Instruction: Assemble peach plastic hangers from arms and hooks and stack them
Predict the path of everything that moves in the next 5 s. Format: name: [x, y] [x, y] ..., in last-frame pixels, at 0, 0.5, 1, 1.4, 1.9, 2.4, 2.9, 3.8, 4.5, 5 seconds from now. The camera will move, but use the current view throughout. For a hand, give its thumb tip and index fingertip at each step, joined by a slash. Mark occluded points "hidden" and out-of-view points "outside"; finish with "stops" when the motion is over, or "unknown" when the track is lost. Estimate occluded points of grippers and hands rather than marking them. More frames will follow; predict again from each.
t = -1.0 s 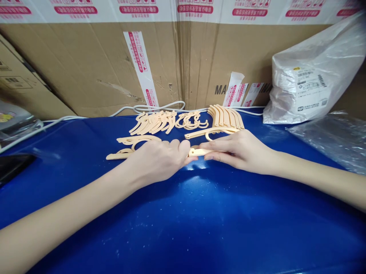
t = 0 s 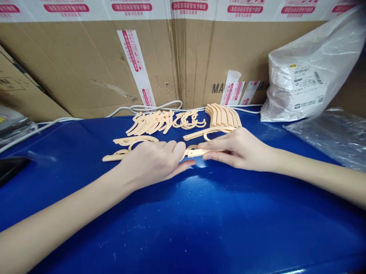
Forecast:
peach folding hanger with hook: [216, 141] [217, 141] [213, 137] [211, 140] [217, 147] [219, 142] [219, 141] [210, 144] [205, 150] [205, 148]
small peach hanger arm extension: [182, 156] hidden hidden hidden [160, 140] [200, 133] [208, 142] [194, 150] hidden hidden
left hand: [193, 162]/[171, 157] [191, 158]/[173, 160] [196, 157]/[179, 160] [195, 159]/[177, 160] [187, 177]/[194, 176] [183, 157]/[194, 157] [195, 162]/[196, 159] [189, 156]/[195, 150] [186, 149]/[185, 147] [192, 156]/[194, 136]
right hand: [206, 158]/[194, 151] [205, 160]/[192, 154] [206, 158]/[200, 148] [214, 129]/[212, 136] [218, 131]/[204, 131] [223, 124]/[212, 121] [221, 127]/[211, 122] [216, 135]/[207, 138] [212, 143]/[201, 144] [204, 141]/[198, 127]

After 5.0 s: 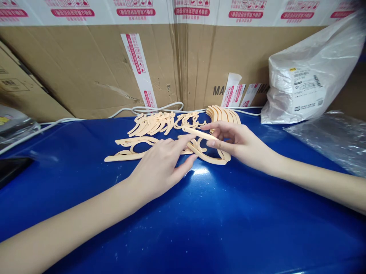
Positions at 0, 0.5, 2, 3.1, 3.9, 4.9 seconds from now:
peach folding hanger with hook: [207, 150] [194, 157] [180, 156] [180, 153] [184, 154] [186, 152]
small peach hanger arm extension: [198, 149] [198, 149] [198, 149] [217, 155] [223, 152] [223, 151]
left hand: [194, 157]/[196, 138] [189, 151]/[192, 133] [181, 147]/[185, 147] [192, 155]/[195, 147] [200, 158]/[195, 162] [200, 158]/[199, 162]
right hand: [206, 143]/[200, 129] [197, 166]/[192, 159] [216, 146]/[214, 154] [215, 155]/[213, 156] [218, 146]/[220, 151] [213, 156]/[213, 162]

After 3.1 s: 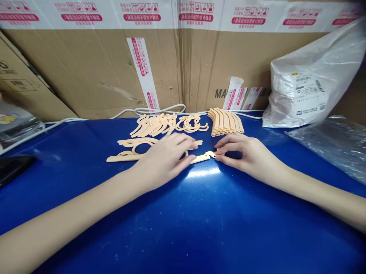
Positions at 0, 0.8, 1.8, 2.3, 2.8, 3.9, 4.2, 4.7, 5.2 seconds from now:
peach folding hanger with hook: [183, 155] [187, 156] [189, 154] [189, 155] [190, 156] [191, 156] [189, 156] [189, 158] [192, 159]
small peach hanger arm extension: [220, 158] [226, 155] [227, 154] [222, 155] [221, 158] [227, 156] [226, 156] [224, 160] [226, 164]
left hand: [195, 157]/[198, 150] [202, 160]/[198, 164] [203, 160]/[202, 164] [203, 163]/[205, 161] [203, 163]/[204, 164] [205, 164]/[207, 163] [205, 164]/[208, 163] [202, 166]/[207, 165] [205, 167]/[205, 172]
right hand: [218, 157]/[215, 158] [221, 149]/[223, 153] [216, 159]/[216, 165] [216, 162]/[221, 162] [216, 162]/[224, 160] [217, 162]/[220, 161] [215, 162]/[224, 167] [216, 163]/[223, 162] [218, 165]/[222, 161]

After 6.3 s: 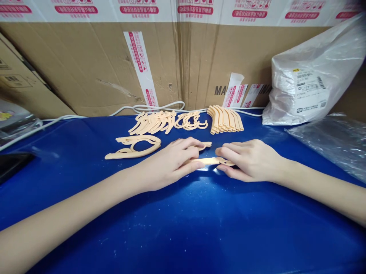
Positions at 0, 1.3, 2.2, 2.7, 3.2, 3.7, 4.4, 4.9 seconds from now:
peach folding hanger with hook: [192, 158] [189, 170] [193, 162] [195, 166] [213, 174] [210, 168] [203, 146] [202, 148]
small peach hanger arm extension: [229, 163] [203, 178] hidden hidden hidden hidden hidden hidden
left hand: [203, 162]/[198, 169] [188, 150]/[189, 141] [199, 164]/[200, 150] [187, 154]/[200, 151] [192, 165]/[204, 145] [201, 182]/[207, 144] [196, 167]/[201, 129] [196, 170]/[199, 128]
right hand: [219, 167]/[221, 161] [219, 196]/[217, 193] [218, 170]/[204, 168] [222, 160]/[205, 161] [220, 163]/[214, 159] [222, 149]/[221, 150] [219, 143]/[223, 151] [219, 144]/[223, 154]

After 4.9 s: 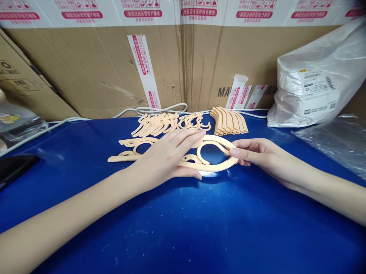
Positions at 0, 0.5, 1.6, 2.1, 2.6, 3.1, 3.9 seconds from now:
peach folding hanger with hook: [209, 155] [208, 155] [206, 160] [190, 144] [132, 142] [136, 146] [138, 148]
left hand: [202, 179]/[205, 134] [204, 180]/[208, 135] [204, 185]/[210, 138] [186, 161]/[196, 122] [131, 153]/[135, 125] [133, 158]/[138, 132] [137, 159]/[142, 134]
right hand: [227, 151]/[230, 161] [226, 154]/[229, 162] [225, 161]/[230, 170] [237, 140]/[224, 158] [225, 164]/[217, 163] stops

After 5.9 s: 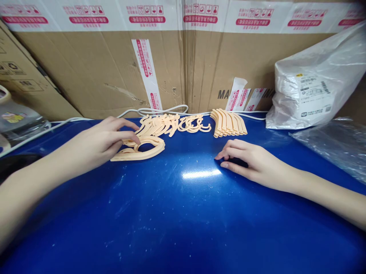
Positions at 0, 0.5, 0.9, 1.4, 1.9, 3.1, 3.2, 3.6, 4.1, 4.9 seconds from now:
left hand: [126, 139]/[137, 147] [136, 143]/[141, 149] [138, 143]/[137, 153] [143, 145]/[148, 147] [142, 143]/[149, 147] [134, 158]/[135, 132] [128, 161]/[131, 133] [122, 159]/[129, 139] [123, 158]/[130, 137] [123, 155]/[130, 135]

